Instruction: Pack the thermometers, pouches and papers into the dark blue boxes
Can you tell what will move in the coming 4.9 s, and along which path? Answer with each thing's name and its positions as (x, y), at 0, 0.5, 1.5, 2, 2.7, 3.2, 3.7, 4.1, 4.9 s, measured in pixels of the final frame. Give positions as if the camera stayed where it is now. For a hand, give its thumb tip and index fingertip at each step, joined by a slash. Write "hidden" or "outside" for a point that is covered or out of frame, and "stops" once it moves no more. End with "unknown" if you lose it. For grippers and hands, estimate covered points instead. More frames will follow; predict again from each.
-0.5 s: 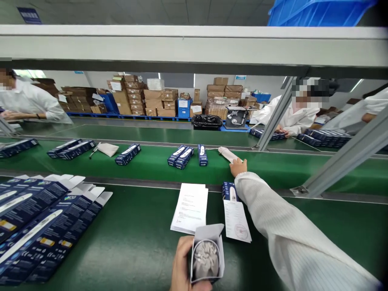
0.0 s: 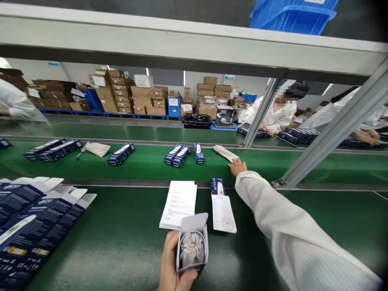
dark blue thermometer box: (192, 247) (195, 246) (199, 283) (195, 278) outside outside (218, 167) (253, 163) (253, 163)
grey drawstring pouch: (226, 154) (236, 165) (309, 262) stops
white instruction leaflet: hidden hidden hidden hidden hidden hidden (182, 205) (187, 198) (186, 199)
left hand: (192, 272)/(187, 234) (193, 266)/(187, 233) (180, 261)/(184, 224) (192, 256)/(194, 230) (195, 287)/(200, 280) (201, 276)/(184, 222) (196, 226)/(194, 210) (192, 199)/(190, 194) (195, 201)/(192, 191)
right hand: (231, 169)/(230, 165) (241, 167)/(240, 167) (213, 245)/(198, 225) (200, 255)/(196, 233) (213, 282)/(206, 273) (210, 281)/(200, 245) (230, 165)/(228, 166) (230, 237)/(225, 223) (229, 231)/(228, 229)

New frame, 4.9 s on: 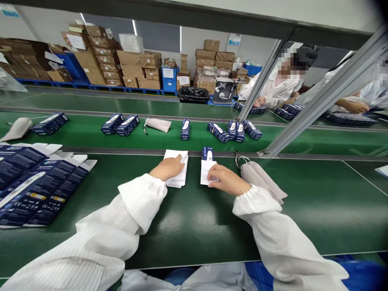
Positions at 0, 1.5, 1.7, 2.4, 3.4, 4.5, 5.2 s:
grey drawstring pouch: (158, 124) (158, 124) (158, 124) (184, 127) (210, 123) (179, 181) (151, 195)
white instruction leaflet: (176, 163) (200, 215) (201, 206) (200, 188) (198, 205) (164, 209) (156, 212)
certificate slip with red stamp: (208, 172) (201, 214) (201, 203) (193, 180) (194, 202) (148, 219) hidden
left hand: (183, 164)/(182, 157) (196, 191)/(204, 189) (201, 192)/(206, 188) (197, 193)/(207, 190) (200, 194)/(208, 196) (161, 188)/(171, 180) (156, 195)/(154, 175)
right hand: (210, 185)/(209, 184) (197, 210)/(202, 214) (206, 174)/(206, 180) (196, 130)/(195, 132) (217, 133)/(218, 125) (176, 184)/(179, 169) (161, 210)/(171, 180)

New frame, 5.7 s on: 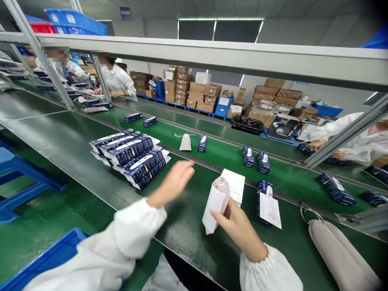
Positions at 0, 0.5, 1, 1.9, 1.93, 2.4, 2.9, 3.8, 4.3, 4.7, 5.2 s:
dark blue thermometer box: (149, 170) (179, 168) (253, 216) (261, 208) (261, 207) (262, 219) (260, 212) (265, 221) (263, 229) (275, 233) (280, 239)
grey drawstring pouch: (221, 194) (242, 192) (338, 195) (275, 203) (274, 204) (264, 218) hidden hidden hidden hidden hidden
white instruction leaflet: (214, 207) (230, 204) (317, 215) (269, 206) (269, 206) hidden hidden hidden hidden hidden hidden
left hand: (190, 170)/(192, 162) (182, 177)/(176, 160) (257, 219)/(248, 190) (276, 220)/(268, 195) (276, 221)/(267, 195) (254, 214)/(253, 196) (262, 214)/(263, 197) (263, 227)/(268, 227) (261, 227)/(249, 192) (271, 250)/(272, 218) (260, 236)/(268, 224)
right hand: (213, 210)/(214, 199) (229, 205)/(231, 192) (317, 206)/(301, 192) (283, 205)/(275, 203) (278, 208)/(271, 210) (279, 211)/(261, 198) (271, 213)/(265, 200) (275, 233)/(273, 227) (268, 223)/(265, 210) (312, 209)/(305, 208) (342, 260)/(325, 250)

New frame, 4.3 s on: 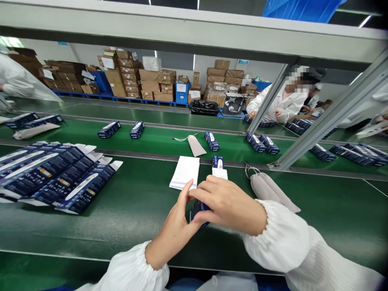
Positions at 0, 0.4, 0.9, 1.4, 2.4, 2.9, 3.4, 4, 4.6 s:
dark blue thermometer box: (200, 210) (218, 206) (225, 208) (204, 180) (258, 148) stops
grey drawstring pouch: (196, 145) (196, 145) (196, 145) (196, 145) (218, 139) (231, 148) (261, 187) (266, 189) (266, 189)
white instruction leaflet: (185, 172) (185, 172) (185, 172) (185, 172) (185, 172) (185, 172) (186, 169) (189, 169) (174, 163)
left hand: (200, 209)/(188, 179) (216, 223)/(215, 194) (210, 212)/(215, 199) (190, 190)/(189, 177) (197, 179)/(196, 170) (197, 181)/(196, 170) (194, 176)/(198, 170) (196, 164)/(193, 162) (180, 150)/(181, 154)
right hand: (200, 204)/(199, 192) (240, 174)/(237, 175) (262, 205)/(255, 202) (241, 196)/(238, 172) (211, 142)/(216, 135) (235, 158)/(235, 149) (258, 194)/(259, 184) (222, 190)/(222, 187) (222, 190)/(221, 187)

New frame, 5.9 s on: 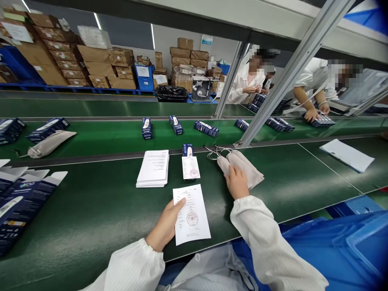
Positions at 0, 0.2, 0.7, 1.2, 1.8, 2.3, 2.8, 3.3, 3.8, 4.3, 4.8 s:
dark blue thermometer box: hidden hidden hidden hidden outside outside outside outside (95, 227) (145, 206) (121, 209)
grey drawstring pouch: (227, 169) (226, 180) (237, 192) (235, 192) (173, 184) (131, 207) (115, 215) (116, 206) (155, 175) (171, 162) (139, 198)
white instruction leaflet: (190, 215) (191, 216) (191, 223) (202, 229) (174, 232) (153, 204) (143, 211) (133, 219) (163, 189) (171, 171) (151, 194)
certificate slip with red stamp: (192, 212) (193, 213) (193, 221) (200, 228) (178, 227) hidden hidden hidden hidden hidden hidden
left hand: (189, 200)/(191, 197) (189, 198)/(193, 197) (192, 203)/(195, 203) (199, 212)/(204, 201) (166, 208)/(177, 205) (133, 200)/(147, 185) (128, 209)/(129, 190) (26, 203)/(30, 191) (136, 208)/(130, 196) (171, 199)/(157, 179) (160, 202)/(154, 180)
right hand: (228, 174)/(229, 167) (227, 186)/(228, 176) (239, 186)/(238, 180) (242, 199)/(234, 184) (178, 198)/(177, 184) (143, 214)/(147, 186) (138, 226)/(135, 199) (123, 219)/(129, 205) (156, 192)/(162, 173) (166, 180)/(171, 164) (155, 193)/(154, 195)

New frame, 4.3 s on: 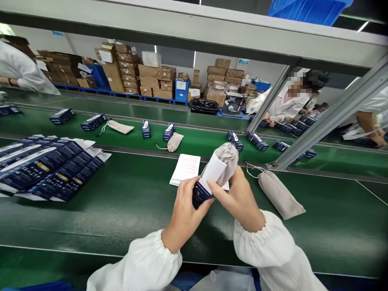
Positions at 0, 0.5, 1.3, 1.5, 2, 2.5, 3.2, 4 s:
dark blue thermometer box: (202, 194) (192, 190) (198, 195) (197, 194) (197, 195) (235, 148) (241, 137) (241, 137)
grey drawstring pouch: (224, 163) (200, 187) hidden hidden hidden hidden hidden hidden
white instruction leaflet: (213, 173) (194, 188) hidden hidden hidden hidden hidden hidden
white instruction leaflet: (186, 169) (186, 169) (186, 169) (186, 169) (186, 169) (188, 170) (173, 180) (181, 171)
left hand: (210, 198)/(200, 177) (203, 197)/(200, 177) (196, 202)/(201, 193) (192, 206)/(201, 193) (197, 208)/(199, 193) (191, 165)/(199, 165) (163, 175)/(162, 178) (192, 185)/(193, 179)
right hand: (212, 179)/(216, 166) (203, 187)/(200, 189) (200, 204)/(198, 188) (205, 204)/(200, 187) (206, 210)/(203, 202) (248, 149)/(246, 153) (228, 188)/(225, 180) (224, 178)/(221, 181)

